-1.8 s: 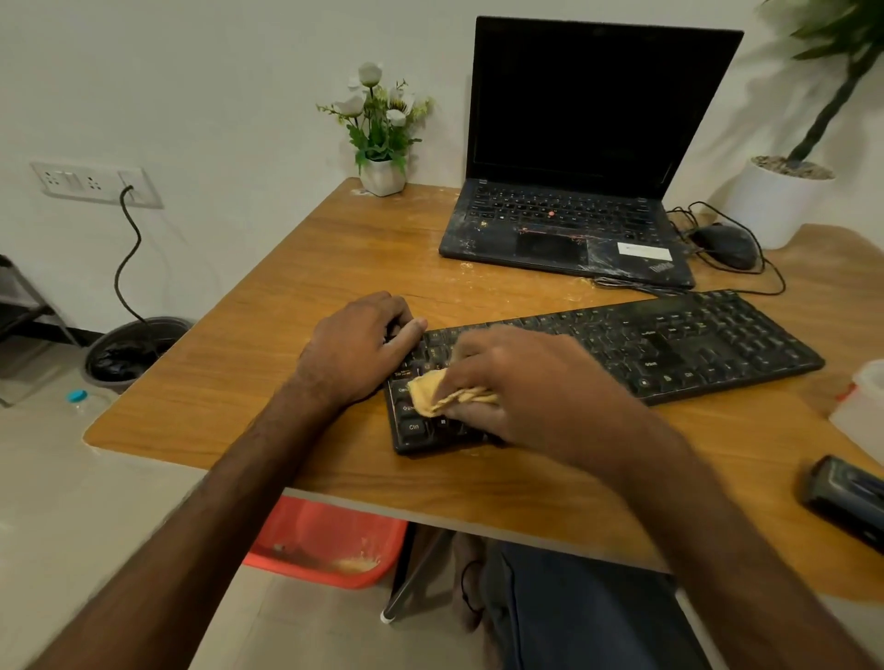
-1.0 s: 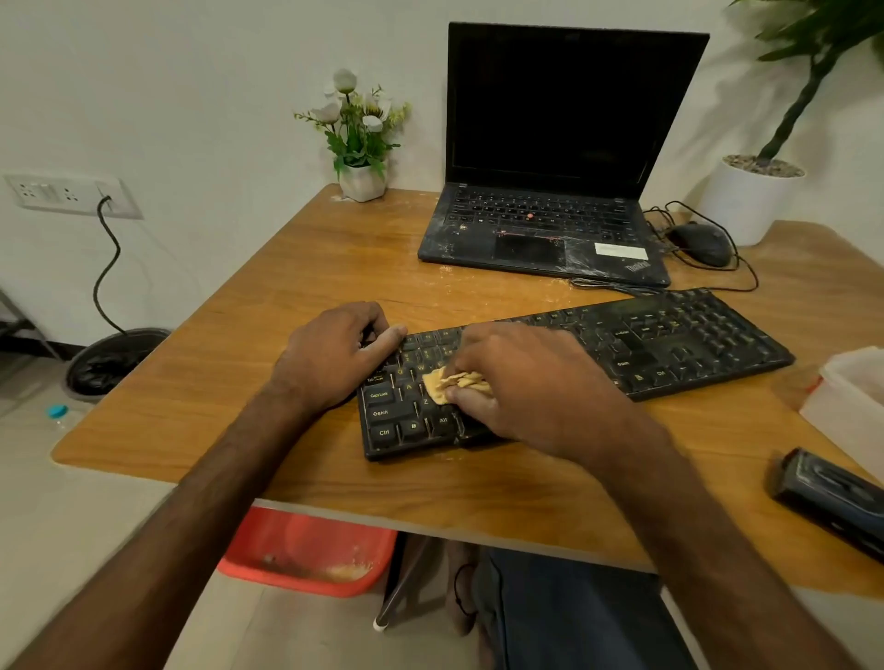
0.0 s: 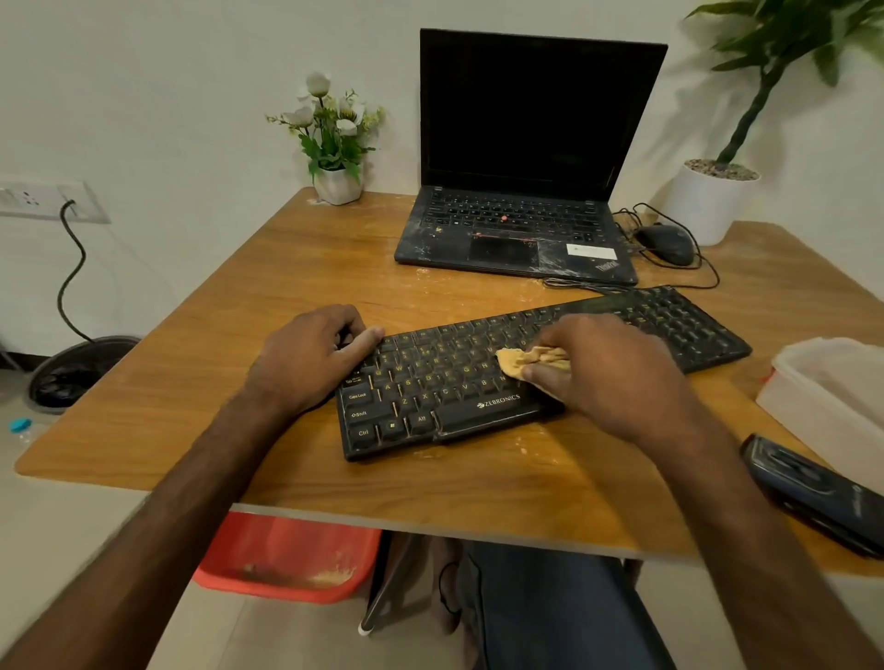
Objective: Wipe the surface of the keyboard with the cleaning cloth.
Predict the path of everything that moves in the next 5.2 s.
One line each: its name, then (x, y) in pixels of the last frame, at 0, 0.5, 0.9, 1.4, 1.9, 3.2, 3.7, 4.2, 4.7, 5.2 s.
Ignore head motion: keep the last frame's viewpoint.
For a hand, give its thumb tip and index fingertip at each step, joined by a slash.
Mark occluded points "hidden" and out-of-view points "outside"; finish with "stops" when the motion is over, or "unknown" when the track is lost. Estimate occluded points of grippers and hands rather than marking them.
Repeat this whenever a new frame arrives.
yellow cleaning cloth: (528, 361) (560, 356) (560, 355) (573, 345) (529, 346) (413, 374) (365, 383) (374, 378) (403, 376) (422, 376)
black external keyboard: (544, 361) (542, 362) (541, 362) (541, 362) (543, 363) (548, 360) (553, 360) (551, 360) (559, 357) (561, 356)
right hand: (516, 366)/(521, 342) (548, 354)/(564, 327) (553, 353)/(564, 330) (557, 336)/(583, 316) (525, 343)/(538, 326) (397, 368)/(409, 342) (352, 389)/(362, 363) (363, 381)/(374, 356) (385, 369)/(394, 342) (415, 375)/(412, 346)

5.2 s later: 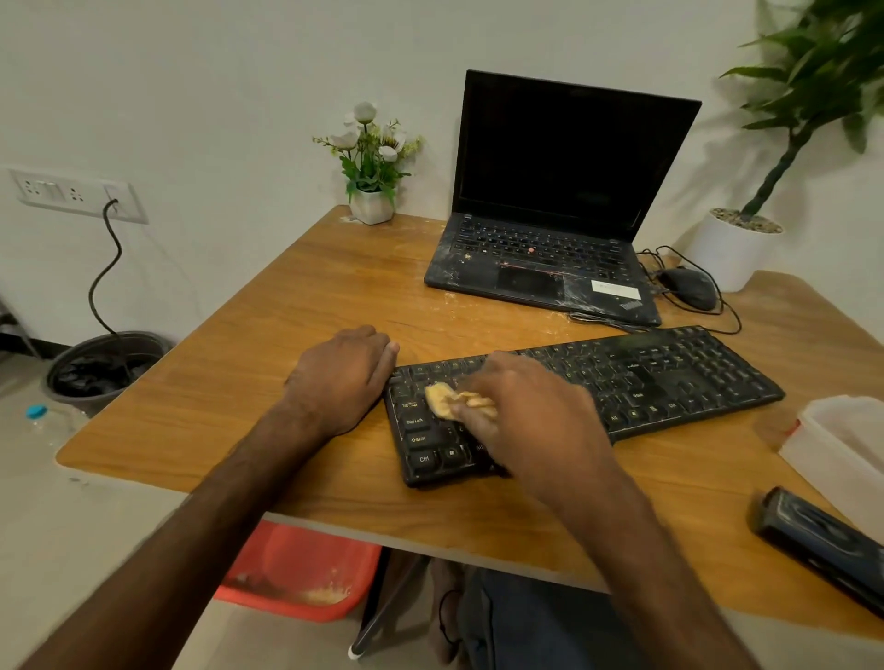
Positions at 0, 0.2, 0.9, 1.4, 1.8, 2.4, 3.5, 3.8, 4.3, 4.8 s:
yellow cleaning cloth: (453, 401) (448, 402) (571, 365) (548, 370) (523, 372) (496, 385) (476, 388) (470, 377) (423, 396) (480, 387)
right hand: (448, 399)/(445, 369) (429, 407)/(431, 383) (563, 359)/(577, 341) (536, 369)/(547, 353) (521, 364)/(533, 348) (492, 397)/(483, 370) (468, 386)/(466, 368) (461, 376)/(460, 354) (412, 395)/(410, 383) (479, 387)/(475, 366)

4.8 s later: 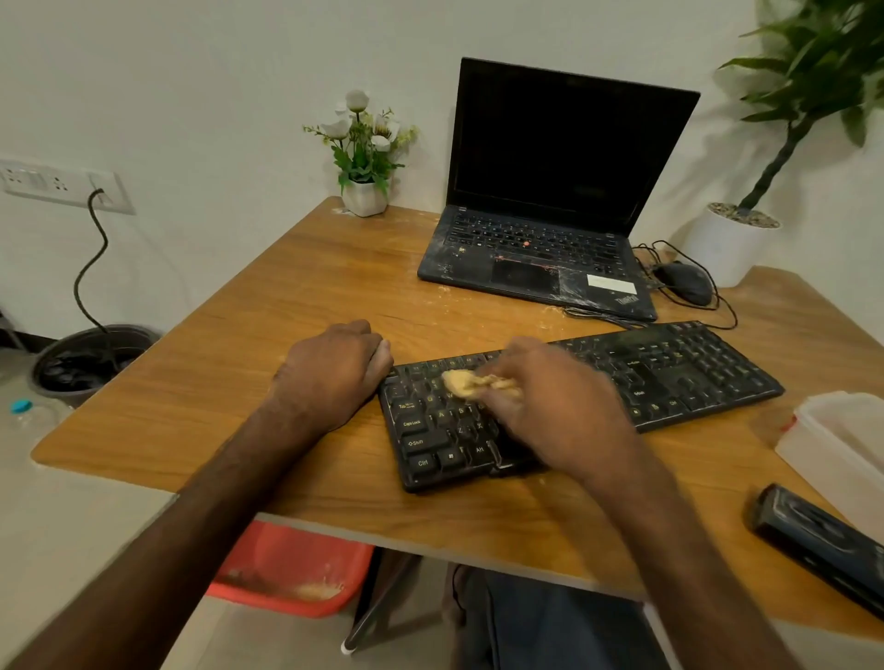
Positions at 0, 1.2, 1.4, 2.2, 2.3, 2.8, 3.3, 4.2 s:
yellow cleaning cloth: (472, 383) (483, 360) (430, 371) (522, 351) (549, 349) (545, 346) (429, 357) (558, 391)
right hand: (472, 383)/(467, 362) (472, 355)/(478, 350) (426, 366)/(431, 358) (519, 349)/(528, 334) (549, 344)/(562, 328) (540, 344)/(551, 330) (431, 350)/(438, 335) (554, 403)/(560, 376)

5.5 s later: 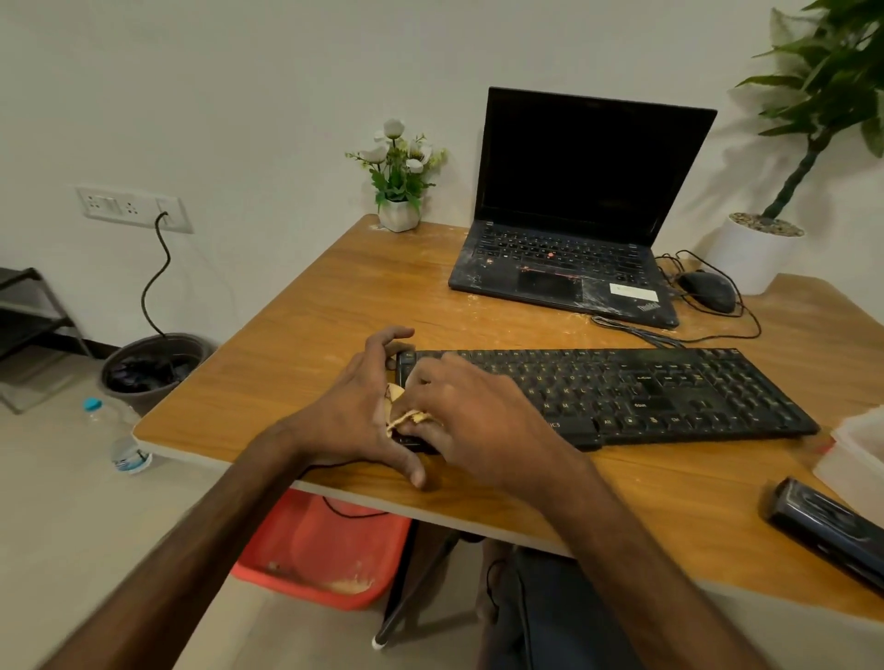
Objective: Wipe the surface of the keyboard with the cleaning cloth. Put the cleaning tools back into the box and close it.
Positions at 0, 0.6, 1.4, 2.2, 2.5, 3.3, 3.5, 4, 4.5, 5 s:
yellow cleaning cloth: (403, 410) (463, 403) (689, 400) (880, 398) outside outside outside outside outside outside
black external keyboard: (594, 395) (594, 396) (578, 403) stops
left hand: (429, 480)/(418, 327) (435, 477)/(420, 334) (741, 416)/(702, 372) outside outside outside outside outside outside outside/(881, 457)
right hand: (396, 418)/(389, 397) (454, 413)/(451, 390) (759, 387)/(719, 379) outside outside outside outside outside outside outside

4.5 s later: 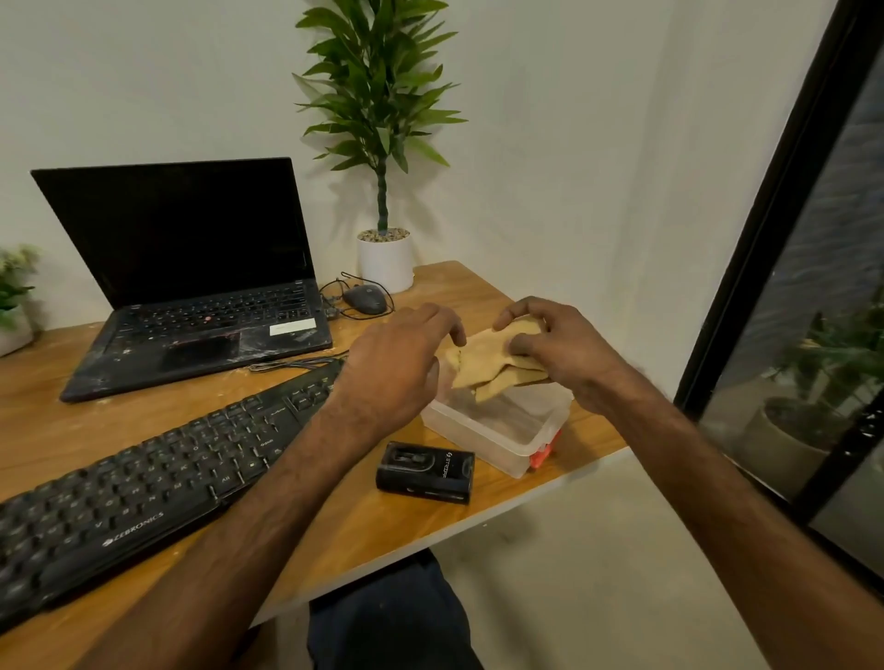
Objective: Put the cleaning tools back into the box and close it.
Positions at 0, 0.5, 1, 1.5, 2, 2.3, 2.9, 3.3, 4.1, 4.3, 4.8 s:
yellow cleaning cloth: (495, 358) (474, 389) (475, 393) (476, 397) (473, 438) stops
small black cleaning kit case: (425, 471) (425, 471) (425, 471) (425, 471) (408, 472) (438, 446) (469, 397) (465, 429) stops
clear plastic box with red latches: (496, 424) (496, 424) (496, 424) (496, 424) (496, 424) (496, 424) (496, 424) (496, 424) (480, 419) (477, 426) (484, 430)
clear plastic lid: (539, 388) (539, 388) (539, 388) (539, 388) (539, 388) (539, 388) (539, 388) (539, 388) (539, 388) (553, 398) (613, 356)
left hand: (431, 354)/(464, 335) (447, 392)/(448, 392) (446, 389)/(447, 385) (442, 388)/(456, 368) (398, 403)/(427, 378) (396, 403)/(425, 374) (430, 420)/(425, 368) (447, 438)/(419, 369) (426, 425)/(405, 384) (420, 425)/(398, 378) (430, 433)/(406, 389)
right hand: (509, 347)/(496, 328) (485, 380)/(487, 382) (508, 403)/(496, 394) (505, 398)/(464, 363) (399, 497)/(401, 437) (425, 471)/(426, 406) (468, 414)/(471, 375) (490, 353)/(485, 341) (540, 441)/(528, 428) (536, 490)/(538, 442) (650, 358)/(664, 348)

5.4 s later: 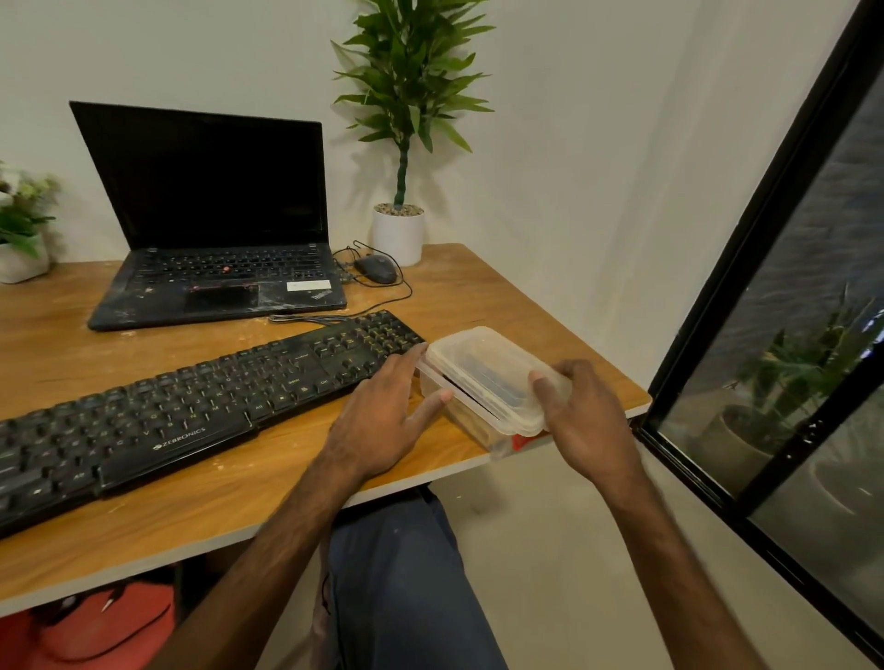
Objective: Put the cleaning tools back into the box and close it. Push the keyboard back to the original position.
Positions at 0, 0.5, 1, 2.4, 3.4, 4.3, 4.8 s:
black external keyboard: (207, 401) (207, 401) (207, 401) (207, 401) (207, 401) (251, 400) (252, 387)
clear plastic box with red latches: (488, 401) (483, 398) (492, 391) (452, 274) (433, 264) stops
clear plastic lid: (495, 376) (486, 375) (492, 366) (452, 256) (433, 247) stops
left hand: (448, 384)/(422, 333) (448, 385)/(438, 341) (454, 383)/(449, 341) (450, 272)/(452, 260) (436, 263)/(438, 252) (295, 391)/(266, 326) (131, 479)/outside
right hand: (538, 370)/(555, 365) (522, 368)/(512, 353) (519, 377)/(515, 355) (440, 288)/(455, 261) (426, 278)/(441, 256) (397, 323)/(415, 313) (359, 383)/(400, 316)

